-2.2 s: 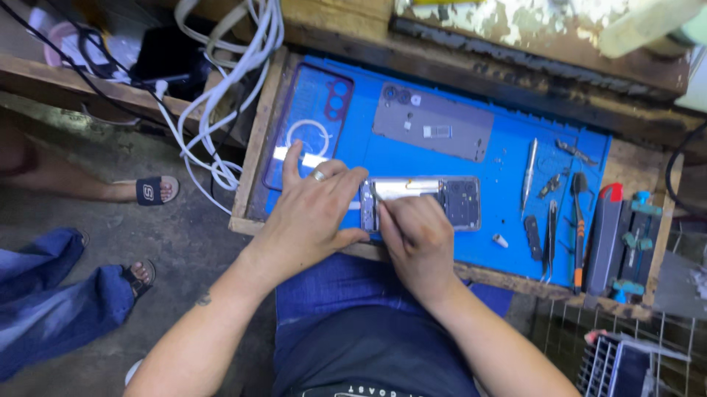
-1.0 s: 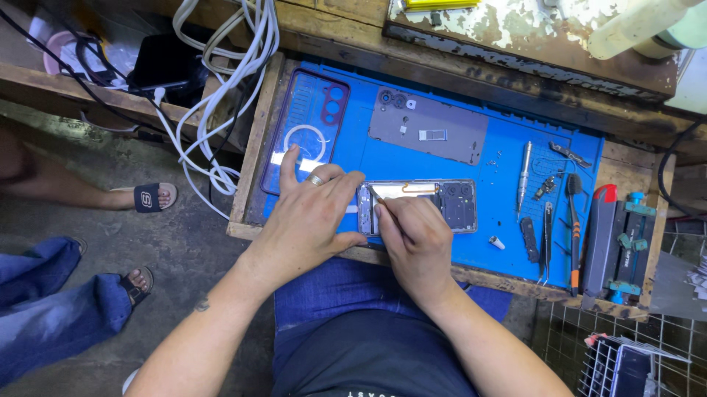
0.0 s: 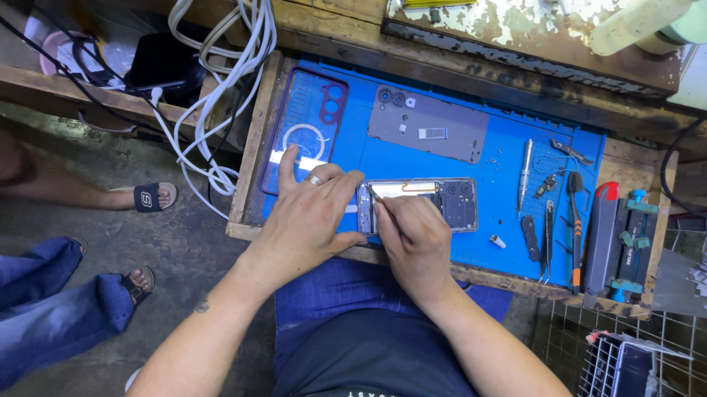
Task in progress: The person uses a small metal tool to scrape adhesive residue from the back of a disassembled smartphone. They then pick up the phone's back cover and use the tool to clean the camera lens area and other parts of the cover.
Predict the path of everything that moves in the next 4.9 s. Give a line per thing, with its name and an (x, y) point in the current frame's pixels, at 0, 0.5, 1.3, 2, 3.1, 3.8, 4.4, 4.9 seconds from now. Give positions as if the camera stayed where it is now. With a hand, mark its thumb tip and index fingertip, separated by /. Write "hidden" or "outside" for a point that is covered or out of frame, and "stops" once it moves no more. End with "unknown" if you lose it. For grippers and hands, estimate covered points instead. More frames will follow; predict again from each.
small metal scraper knife with orange handle: (380, 201) (396, 205) (374, 180) (395, 169) (363, 155) (422, 178) (400, 205) (395, 202)
right hand: (378, 209)/(382, 201) (387, 200)/(390, 194) (366, 181)/(362, 163) (386, 168)/(383, 155) (369, 191)/(357, 165) (400, 179)/(395, 161) (394, 206)/(390, 195) (395, 205)/(390, 193)

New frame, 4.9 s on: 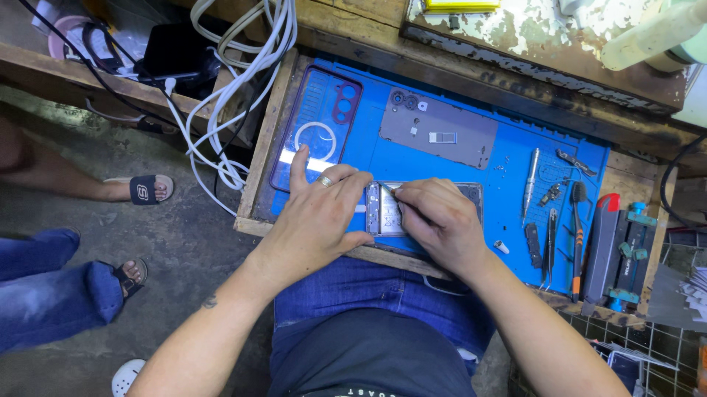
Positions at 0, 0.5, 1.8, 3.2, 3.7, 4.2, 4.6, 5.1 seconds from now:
small metal scraper knife with orange handle: (404, 204) (404, 203) (409, 227) (488, 241) (486, 235) (486, 233) stops
opened smartphone with exposed battery: (424, 210) (423, 208) (427, 222) (436, 219) stops
left hand: (368, 244)/(369, 179) (368, 244)/(367, 178) (404, 181)/(393, 179) (424, 250)/(442, 195) stops
right hand: (405, 208)/(401, 195) (404, 208)/(399, 195) (411, 244)/(412, 228) (480, 262)/(490, 244) (475, 255)/(488, 237) (476, 258)/(486, 237) stops

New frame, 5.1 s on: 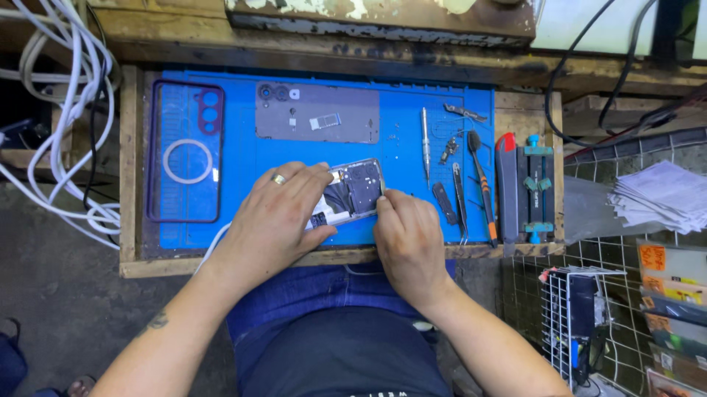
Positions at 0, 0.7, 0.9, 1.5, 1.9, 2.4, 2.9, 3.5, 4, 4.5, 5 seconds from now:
small metal scraper knife with orange handle: (382, 193) (379, 173) (399, 191) (410, 181) (400, 173) (362, 175) (338, 178) (340, 178) (328, 182) (384, 178) (429, 209)
left hand: (329, 233)/(328, 175) (327, 230)/(325, 174) (329, 228)/(326, 171) (290, 238)/(277, 179) (290, 234)/(277, 178) (288, 234)/(275, 181) (291, 236)/(275, 181) (288, 238)/(274, 183) (288, 235)/(274, 181) (278, 178)/(276, 181) (273, 163)/(266, 167)
right hand: (382, 222)/(380, 199) (378, 191)/(380, 175) (395, 191)/(397, 176) (398, 181)/(393, 167) (387, 173)/(379, 165) (350, 174)/(343, 169) (326, 181)/(319, 173) (324, 178)/(319, 175) (314, 183)/(306, 179) (372, 178)/(365, 166) (421, 215)/(413, 202)

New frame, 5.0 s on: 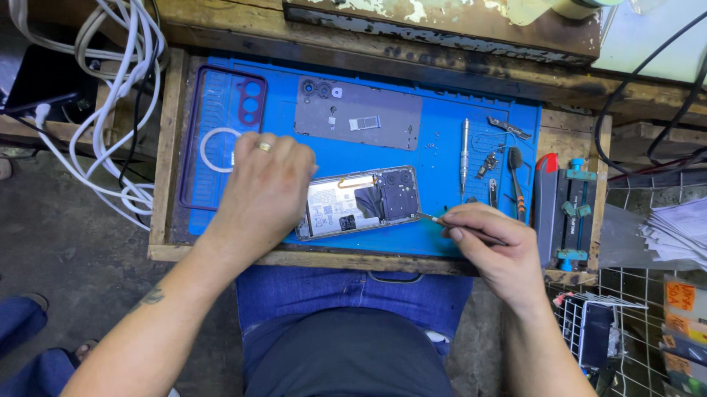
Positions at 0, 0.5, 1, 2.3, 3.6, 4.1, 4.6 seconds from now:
small metal scraper knife with orange handle: (464, 229) (459, 223) (430, 225) (416, 219) (405, 223) (396, 225) (395, 223)
left hand: (311, 167)/(304, 171) (294, 240)/(279, 203) (303, 244)/(296, 179) stops
right hand: (454, 234)/(447, 220) (448, 225)/(447, 217) (420, 231)/(418, 226) (413, 218)/(412, 221) (400, 224)/(401, 227) (390, 227)/(390, 228) (387, 223)/(389, 227)

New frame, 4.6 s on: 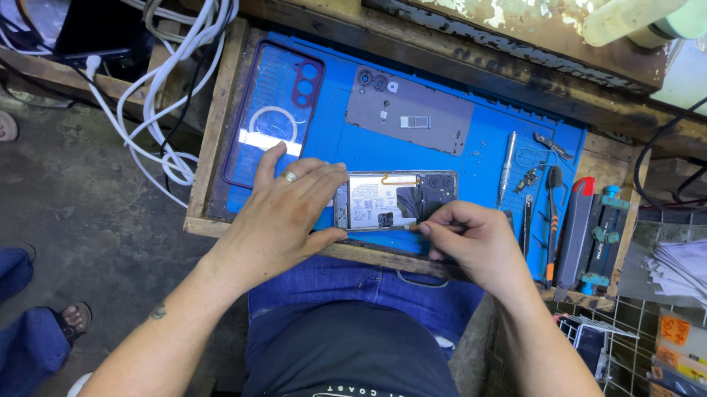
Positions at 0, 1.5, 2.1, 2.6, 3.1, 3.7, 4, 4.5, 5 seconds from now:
small metal scraper knife with orange handle: (431, 227) (422, 223) (414, 228) (400, 226) (387, 225) (385, 225) (385, 224) (383, 225) (377, 224)
right hand: (424, 226)/(423, 230) (415, 226)/(414, 230) (421, 233)/(416, 224) (418, 241)/(404, 223) (409, 241)/(389, 225) (395, 234)/(389, 222) (391, 232)/(388, 223) (391, 233)/(390, 224) (390, 237)/(383, 222)

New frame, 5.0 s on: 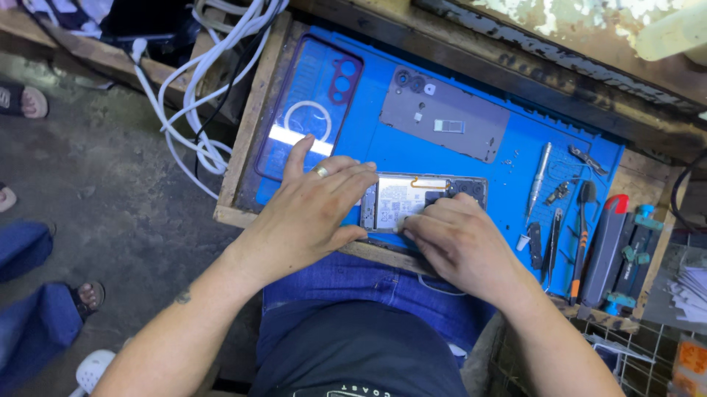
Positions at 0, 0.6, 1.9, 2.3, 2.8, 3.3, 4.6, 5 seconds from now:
small metal scraper knife with orange handle: (401, 229) (399, 228) (426, 230) (529, 216) (491, 240) (510, 272) stops
opened smartphone with exposed battery: (423, 204) (423, 204) (422, 201) (410, 201) (407, 187) (422, 202) stops
gray phone back cover: (444, 115) (444, 115) (444, 115) (444, 115) (444, 115) (458, 115) (455, 129) (405, 95)
small SIM card tray: (450, 126) (450, 126) (450, 126) (450, 126) (450, 126) (467, 132) (636, 209) hidden
left hand: (359, 239)/(373, 174) (358, 237)/(373, 174) (355, 234)/(370, 169) (353, 240)/(358, 185) (362, 203)/(364, 163) (393, 116)/(403, 82) (380, 137)/(416, 67) (317, 126)/(312, 4)
right hand: (414, 243)/(409, 228) (412, 241)/(406, 228) (432, 237)/(431, 230) (538, 218)/(535, 208) (487, 253)/(498, 236) (440, 130)/(441, 107) (574, 177)/(582, 176) (509, 144)/(513, 139)

